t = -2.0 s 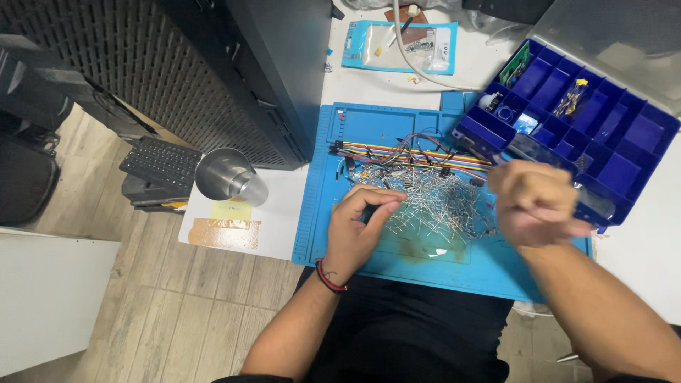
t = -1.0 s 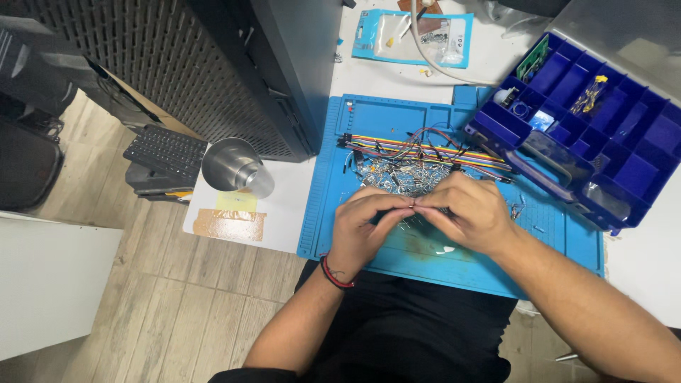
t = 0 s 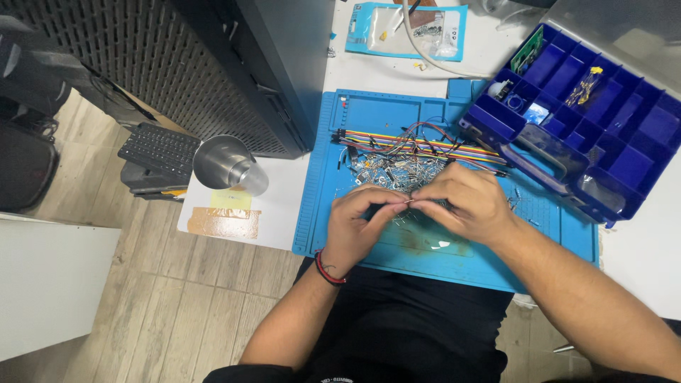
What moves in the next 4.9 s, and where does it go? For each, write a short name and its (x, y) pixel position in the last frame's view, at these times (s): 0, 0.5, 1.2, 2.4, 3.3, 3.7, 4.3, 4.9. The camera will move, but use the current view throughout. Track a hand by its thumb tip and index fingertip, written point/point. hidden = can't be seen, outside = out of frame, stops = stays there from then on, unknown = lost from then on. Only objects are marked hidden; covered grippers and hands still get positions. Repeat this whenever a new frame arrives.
left hand: (406, 205)/(404, 200) (410, 207)/(409, 195) (412, 209)/(413, 198) (402, 210)/(406, 194) (388, 208)/(399, 200) (375, 212)/(395, 207) (388, 206)/(402, 203) (424, 189)/(424, 164)
right hand: (412, 200)/(413, 197) (413, 201)/(415, 199) (414, 199)/(415, 200) (578, 140)/(576, 154) (517, 131)/(516, 107) (423, 184)/(428, 171) (426, 183)/(433, 177) (423, 186)/(434, 181)

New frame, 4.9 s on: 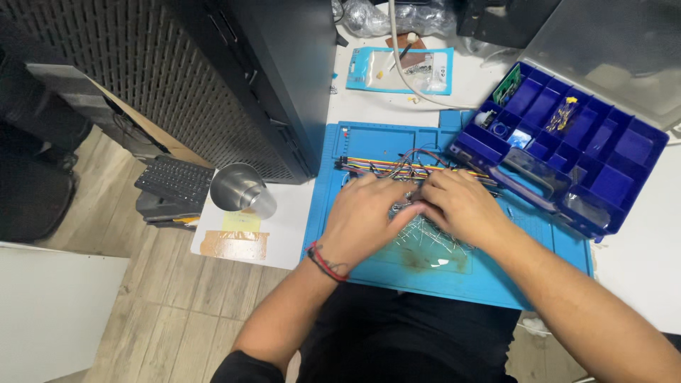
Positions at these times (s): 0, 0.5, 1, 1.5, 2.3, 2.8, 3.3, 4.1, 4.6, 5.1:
left hand: (417, 208)/(416, 186) (433, 187)/(438, 175) (442, 187)/(446, 180) (438, 185)/(444, 178) (440, 185)/(441, 181) (440, 183)/(446, 179) (440, 179)/(437, 173) (433, 172)/(430, 170) (429, 168)/(426, 168) (425, 165)/(424, 165)
right hand: (419, 208)/(429, 204) (441, 176)/(440, 173) (449, 175)/(446, 174) (450, 174)/(447, 176) (457, 173)/(454, 174) (448, 181)/(449, 180) (600, 101)/(618, 83) (623, 102)/(627, 66) (584, 117)/(597, 61) (538, 102)/(536, 72)

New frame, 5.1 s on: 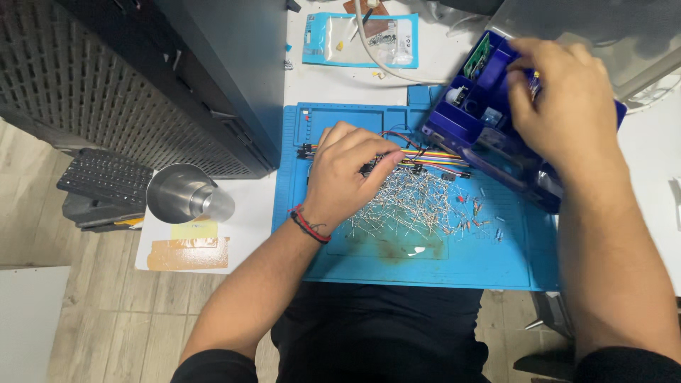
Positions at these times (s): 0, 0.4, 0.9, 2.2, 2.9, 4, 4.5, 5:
purple jumper wire: hidden hidden hidden hidden (407, 134) (415, 141) (441, 138) (471, 141)
left hand: (400, 154)/(398, 153) (328, 88)/(335, 64) (379, 21)/outside (307, 31)/(312, 26) (382, 157)/(383, 148) (401, 146)/(401, 141) (405, 147)/(408, 139) (404, 147)/(408, 145)
right hand: (515, 77)/(512, 43) (401, 198)/(404, 186) (407, 194)/(413, 192) (413, 171)/(408, 151) (436, 163)/(427, 151) (431, 150)/(436, 145) (480, 135)/(483, 135) (546, 140)/(552, 140)

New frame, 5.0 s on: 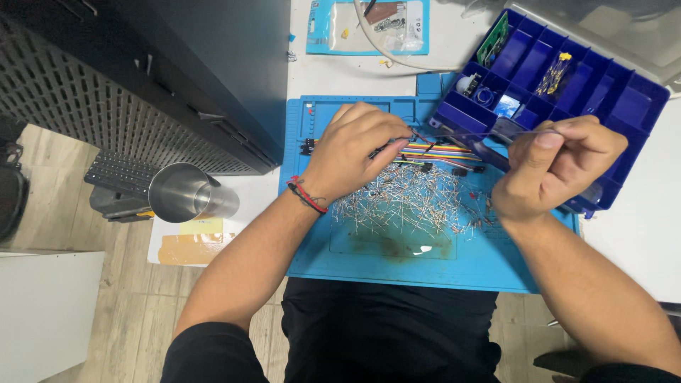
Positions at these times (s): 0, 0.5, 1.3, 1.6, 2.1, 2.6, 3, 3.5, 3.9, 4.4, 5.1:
purple jumper wire: (473, 135) (459, 127) (467, 171) (467, 170) (401, 158) (385, 137) (463, 172) (427, 155) (411, 137) (420, 153) (424, 158)
left hand: (403, 142)/(408, 139) (381, 114)/(386, 106) (422, 180)/(431, 173) (448, 231)/(449, 226) (396, 164)/(421, 158) (375, 119)/(389, 94) (418, 179)/(438, 178) (419, 169)/(441, 168) (406, 145)/(425, 125) (420, 167)/(433, 169) (421, 170)/(429, 157)
right hand: (557, 134)/(565, 133) (503, 127)/(512, 127) (513, 156)/(518, 152) (497, 119)/(499, 118) (423, 145)/(428, 152) (414, 197)/(414, 197) (492, 157)/(492, 168) (442, 136)/(442, 132) (421, 165)/(422, 162) (426, 157)/(422, 156) (428, 156)/(425, 154)

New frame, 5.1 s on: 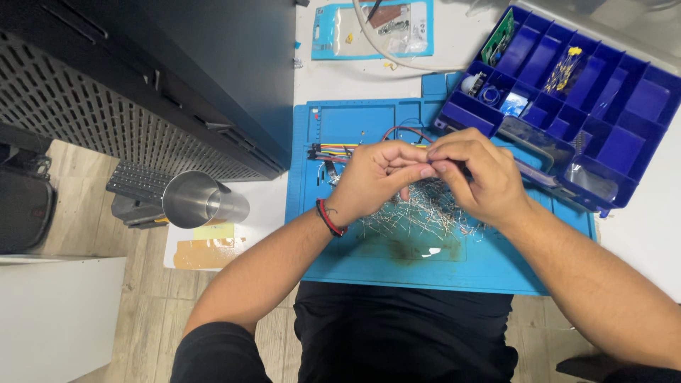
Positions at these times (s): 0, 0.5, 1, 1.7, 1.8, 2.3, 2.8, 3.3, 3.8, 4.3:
purple jumper wire: (429, 160) (433, 155) (432, 154) (431, 149) (431, 147) (426, 151) (429, 151) (435, 145) (433, 145) (424, 147)
left hand: (427, 171)/(435, 158) (428, 163)/(433, 152) (422, 160)/(430, 153) (419, 154)/(429, 147) (419, 154)/(427, 145) (416, 154)/(424, 148) (420, 158)/(425, 151) (415, 150)/(425, 142) (424, 155)/(430, 143) (417, 151)/(428, 135)
right hand: (433, 158)/(430, 155) (439, 154)/(435, 156) (448, 150)/(438, 154) (445, 145)/(437, 143) (447, 147)/(435, 142) (430, 158)/(428, 143) (437, 151)/(439, 147) (452, 145)/(457, 143) (448, 146)/(457, 144) (440, 150)/(444, 151)

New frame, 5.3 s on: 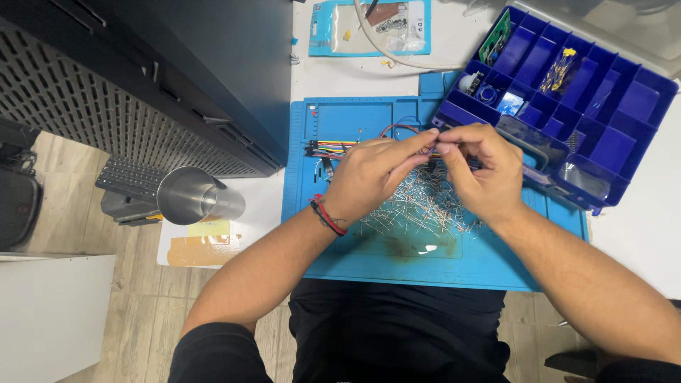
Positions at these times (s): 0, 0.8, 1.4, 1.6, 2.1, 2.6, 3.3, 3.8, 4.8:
purple jumper wire: (432, 146) (475, 106) hidden hidden hidden hidden hidden hidden (492, 96)
left hand: (421, 155)/(434, 130) (415, 151)/(411, 122) (412, 151)/(412, 135) (411, 150)/(410, 135) (408, 145)/(408, 133) (398, 137)/(398, 124) (383, 122)/(385, 117) (375, 116)/(371, 121) (395, 135)/(387, 134)
right hand: (440, 140)/(441, 137) (490, 104)/(492, 100) (496, 81)/(495, 81) (493, 90)/(502, 66) (497, 95)/(489, 97) (494, 92)/(496, 87) (484, 100)/(486, 88) (503, 96)/(488, 97) (424, 140)/(426, 127)

